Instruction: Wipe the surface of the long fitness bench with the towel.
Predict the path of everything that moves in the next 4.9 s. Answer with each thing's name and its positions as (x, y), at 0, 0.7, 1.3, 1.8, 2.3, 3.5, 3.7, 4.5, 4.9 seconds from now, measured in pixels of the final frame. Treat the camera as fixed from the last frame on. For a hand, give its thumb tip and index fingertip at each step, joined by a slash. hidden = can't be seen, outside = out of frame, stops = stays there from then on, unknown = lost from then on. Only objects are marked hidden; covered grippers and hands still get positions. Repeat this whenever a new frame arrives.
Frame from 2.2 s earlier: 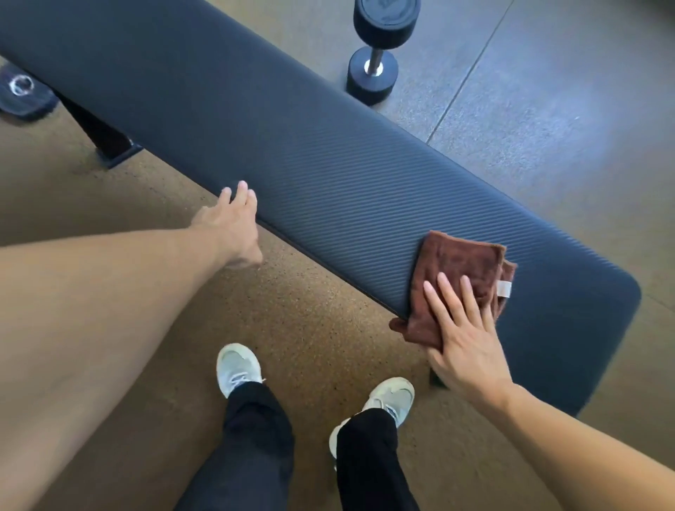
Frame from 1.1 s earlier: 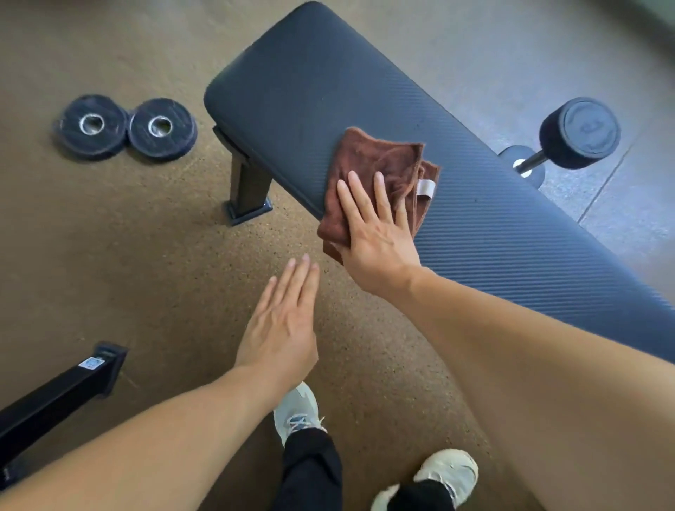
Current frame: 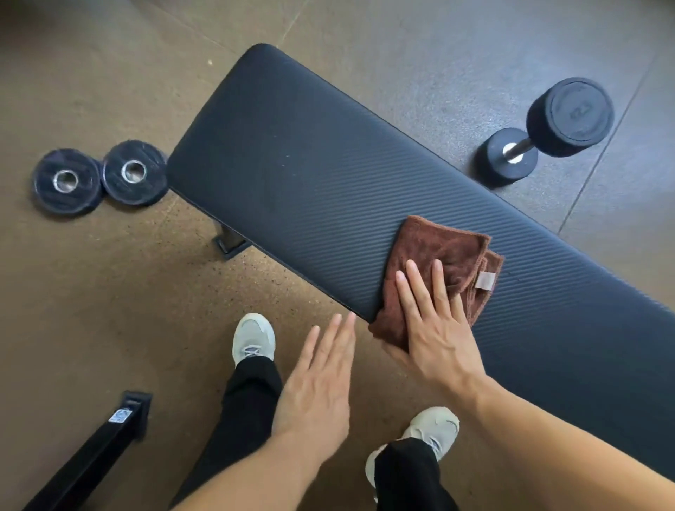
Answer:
brown towel: (436, 278) (207, 162) (323, 183) (273, 118) (344, 146) (366, 231) (391, 260) (351, 152) (362, 167)
left hand: (340, 378)/(355, 323) (146, 249)/(115, 203) (236, 180)/(197, 108) (288, 215)/(197, 115) (292, 209)/(191, 105) (295, 265)/(250, 173) (316, 279)/(282, 193) (337, 171)/(297, 135) (336, 177)/(301, 134)
right hand: (380, 338)/(406, 271) (154, 184)/(162, 137) (312, 197)/(322, 154) (254, 62)/(281, 56) (344, 111)/(348, 93) (352, 264)/(345, 215) (371, 312)/(368, 260) (325, 104)/(337, 91) (338, 133)/(341, 81)

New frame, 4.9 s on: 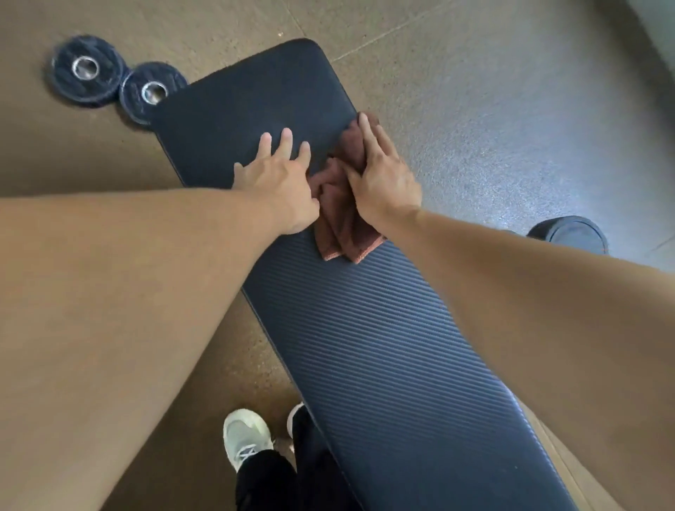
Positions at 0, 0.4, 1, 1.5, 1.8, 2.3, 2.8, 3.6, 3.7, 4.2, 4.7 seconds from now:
brown towel: (346, 198) (408, 327) (428, 369) (413, 313) (457, 402) (428, 345) (506, 480) (498, 466) (518, 507) outside (479, 434)
left hand: (314, 194)/(303, 139) (366, 377)/(368, 304) (368, 378)/(372, 305) (367, 387)/(366, 307) (359, 384)/(364, 303) (370, 407)/(373, 306) (429, 453)/(466, 339) (429, 478)/(470, 372) outside/(468, 434) outside/(451, 480) outside/(443, 476)
right hand: (336, 156)/(364, 110) (415, 313)/(422, 267) (415, 350)/(439, 311) (398, 322)/(397, 277) (449, 393)/(461, 346) (441, 318)/(454, 274) (525, 447)/(528, 406) (505, 459)/(521, 418) outside/(536, 469) outside (450, 447)/(447, 396)

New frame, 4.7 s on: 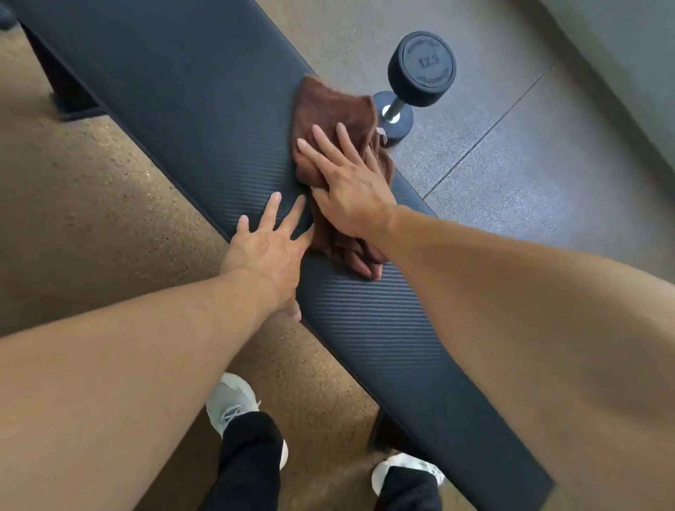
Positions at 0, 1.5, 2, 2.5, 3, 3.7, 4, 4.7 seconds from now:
brown towel: (341, 169) (439, 293) (528, 392) (544, 413) (567, 427) (517, 362) (521, 372) (439, 432)
left hand: (304, 315)/(317, 215) (435, 347)/(411, 240) (461, 446)/(442, 360) (504, 440)/(519, 325) (511, 443)/(524, 330) (505, 434)/(518, 328) (508, 435)/(509, 335) outside/(326, 466)
right hand: (317, 188)/(304, 141) (438, 262)/(443, 221) (511, 412)/(511, 363) (533, 418)/(529, 377) (587, 393)/(575, 368) (515, 316)/(500, 293) (522, 338)/(515, 306) (403, 457)/(389, 413)

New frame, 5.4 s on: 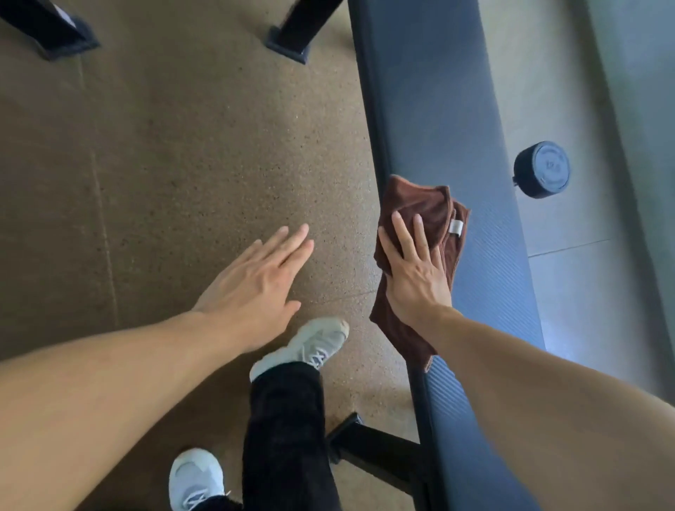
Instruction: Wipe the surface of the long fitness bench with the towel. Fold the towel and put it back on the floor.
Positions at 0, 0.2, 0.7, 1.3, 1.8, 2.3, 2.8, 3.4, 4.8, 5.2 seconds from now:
brown towel: (418, 263) (408, 202) (380, 32) outside outside outside outside outside hidden hidden
left hand: (304, 290)/(308, 223) (347, 197)/(356, 124) (332, 36)/outside outside outside (457, 7)/outside outside outside unknown
right hand: (395, 272)/(383, 227) (383, 209)/(374, 161) (356, 37)/outside outside outside outside/(471, 3) outside outside unknown

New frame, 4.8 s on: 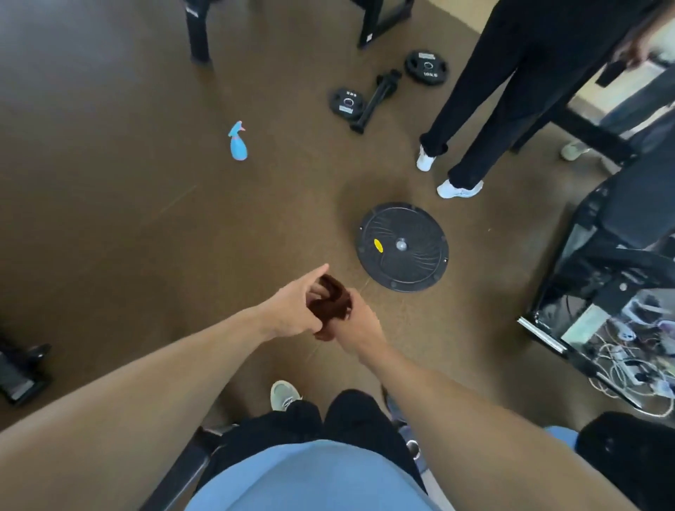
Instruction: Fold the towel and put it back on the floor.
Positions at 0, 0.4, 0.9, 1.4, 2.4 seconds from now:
brown towel: (330, 305) (277, 191) (245, 50) (217, 34) (236, 122)
left hand: (315, 332)/(324, 269) (269, 213)/(262, 172) (240, 71)/(234, 80) (190, 36)/(184, 36) (218, 106)/(222, 105)
right hand: (315, 317)/(326, 297) (279, 189)/(278, 189) (256, 5)/(257, 19) (249, 24)/(252, 29) (250, 136)/(255, 144)

